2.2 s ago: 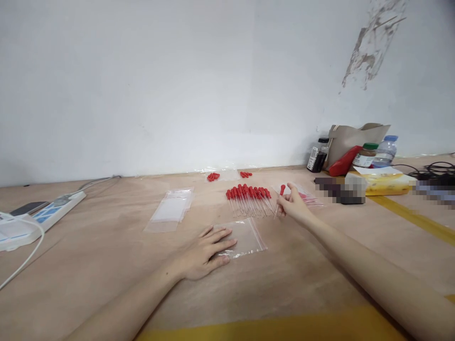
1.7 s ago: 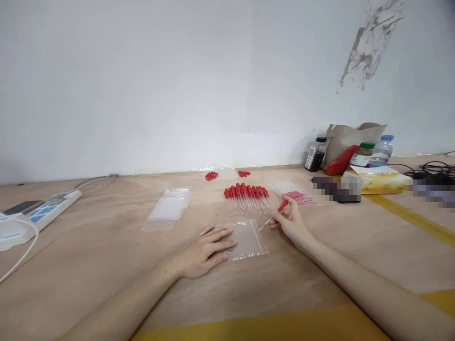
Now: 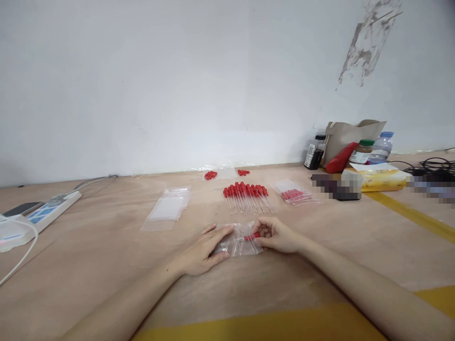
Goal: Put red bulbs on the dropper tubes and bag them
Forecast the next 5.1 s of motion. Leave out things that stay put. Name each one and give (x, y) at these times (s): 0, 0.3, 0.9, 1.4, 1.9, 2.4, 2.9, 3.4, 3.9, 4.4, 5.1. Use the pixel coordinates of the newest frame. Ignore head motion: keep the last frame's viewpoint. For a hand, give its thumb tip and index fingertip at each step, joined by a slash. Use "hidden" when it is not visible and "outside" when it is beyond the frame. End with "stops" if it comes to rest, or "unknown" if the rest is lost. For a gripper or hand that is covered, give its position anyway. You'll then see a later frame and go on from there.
clear zip bag: (238, 240) (242, 238) (245, 237) (245, 237) (245, 238) (242, 236) (244, 237) stops
dropper with red bulb: hidden (271, 200) (269, 198) (267, 194) (273, 210) (250, 232) (244, 235) stops
dropper with red bulb: hidden hidden hidden hidden hidden hidden hidden (270, 200) (268, 199) (267, 196) (268, 215)
left hand: (228, 254)/(235, 228) (224, 251)/(232, 238) (223, 250)/(227, 247) (223, 251)/(228, 245) (223, 250)/(231, 242) (224, 250)/(231, 232) (225, 251)/(233, 236) stops
right hand: (254, 243)/(255, 238) (258, 236)/(251, 239) (263, 193)/(265, 190) (264, 191)/(267, 182) (272, 207)/(279, 198) (261, 228)/(259, 223) (260, 224)/(257, 230) (261, 224)/(268, 232) (265, 195)/(266, 191) (262, 191)/(264, 184) (270, 210)/(275, 204)

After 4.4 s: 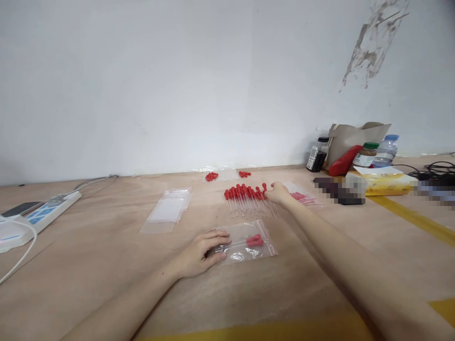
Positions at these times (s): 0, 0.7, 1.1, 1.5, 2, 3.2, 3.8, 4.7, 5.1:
dropper with red bulb: (269, 199) (270, 219) (255, 233) (243, 237) (245, 241) stops
dropper with red bulb: hidden hidden hidden (272, 203) (273, 203) (276, 215) (260, 229) (242, 234) (242, 234)
right hand: (263, 193)/(266, 186) (272, 213)/(277, 207) (265, 231)/(265, 224) (259, 230)/(257, 235) (274, 201)/(272, 197) (273, 212)/(283, 204) (266, 229)/(267, 224) (273, 202)/(274, 200) (265, 197)/(270, 195)

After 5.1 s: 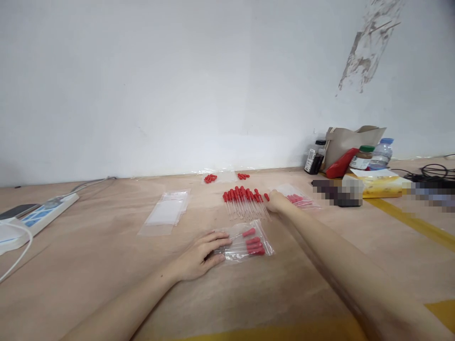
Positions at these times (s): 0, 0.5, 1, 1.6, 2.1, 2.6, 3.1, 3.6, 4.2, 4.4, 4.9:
clear zip bag: (245, 242) (246, 242) (245, 242) (245, 242) (246, 243) (253, 240) (289, 199) (291, 202) (290, 198) stops
clear zip bag: hidden hidden hidden (160, 221) (160, 221) (160, 221) (160, 221) (161, 216) (224, 227) (244, 254) (246, 253)
dropper with red bulb: (270, 205) (280, 215) (259, 230) (239, 235) (240, 234) hidden hidden hidden hidden hidden hidden
left hand: (224, 257)/(234, 242) (223, 256)/(234, 240) (223, 256)/(234, 241) (224, 256)/(235, 241) (224, 257)/(235, 242) (223, 256)/(233, 238) (207, 229)/(209, 222) (176, 220)/(167, 221) (210, 241)/(219, 227) (227, 275)/(239, 250) (220, 268)/(231, 252)
right hand: (264, 199)/(269, 198) (279, 210)/(288, 197) (267, 222)/(269, 219) (259, 231)/(256, 231) (259, 225)/(261, 225) (264, 223)/(263, 225) (297, 193)/(300, 195) (298, 201)/(309, 198) (269, 198)/(269, 198) (259, 194)/(261, 195) (259, 184)/(262, 189)

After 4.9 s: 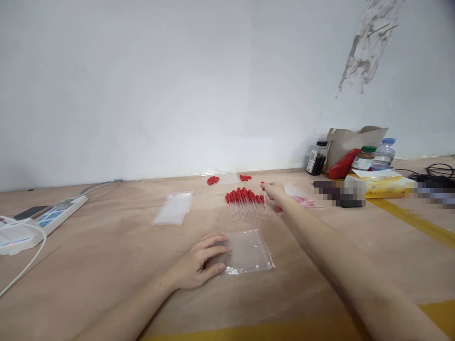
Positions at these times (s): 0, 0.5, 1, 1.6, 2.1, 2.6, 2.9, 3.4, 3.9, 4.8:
clear zip bag: (247, 252) (248, 250) (249, 248) (249, 247) (252, 242) (250, 241) (250, 240) (252, 241) (249, 243) (252, 240)
dropper with red bulb: (264, 198) (282, 221) (281, 223) (279, 223) (263, 236) (257, 236) (253, 240) (252, 246) stops
dropper with red bulb: hidden hidden hidden hidden hidden hidden (265, 206) (265, 206) (270, 202) (263, 232)
left hand: (223, 267)/(233, 251) (225, 268)/(235, 249) (227, 266)/(236, 247) (227, 265)/(235, 243) (231, 262)/(239, 240) (230, 260)/(238, 237) (229, 259)/(235, 241) (228, 258)/(236, 247) (228, 260)/(236, 247) (227, 258)/(235, 237)
right hand: (261, 185)/(263, 190) (286, 206)/(291, 205) (284, 207)/(289, 206) (281, 211)/(287, 210) (274, 237)/(278, 232) (270, 239)/(273, 232) (268, 238)/(265, 238) (271, 210)/(269, 209) (267, 199)/(269, 191) (273, 229)/(275, 224)

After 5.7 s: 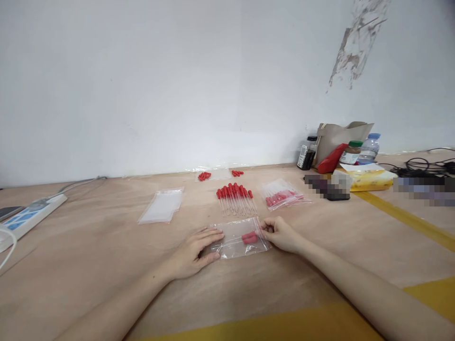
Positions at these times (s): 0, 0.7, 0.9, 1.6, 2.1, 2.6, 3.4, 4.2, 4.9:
dropper with red bulb: (253, 202) (254, 200) (259, 196) (271, 217) (256, 224) (246, 231) (239, 234) stops
dropper with red bulb: hidden hidden hidden hidden hidden (249, 200) (249, 200) (266, 197) (270, 210)
right hand: (254, 233)/(259, 238) (250, 200)/(253, 194) (257, 193)/(260, 185) (268, 212)/(276, 203) (263, 221)/(265, 218) (258, 230)/(260, 228) (256, 202)/(255, 200) (260, 197)/(261, 190) (267, 208)/(277, 200)

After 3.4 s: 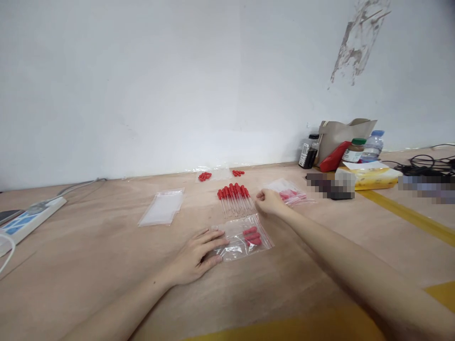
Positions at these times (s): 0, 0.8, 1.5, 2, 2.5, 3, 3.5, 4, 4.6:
dropper with red bulb: (251, 201) (268, 197) (272, 211) (258, 223) (244, 233) (239, 232) stops
dropper with red bulb: hidden hidden hidden hidden hidden (251, 201) (251, 201) (274, 204) (272, 213)
right hand: (258, 202)/(257, 201) (262, 198)/(263, 190) (269, 209)/(279, 200) (266, 217)/(270, 212) (260, 228)/(262, 217) (259, 223)/(259, 214) (253, 200)/(253, 198) (271, 198)/(277, 184) (270, 210)/(278, 200)

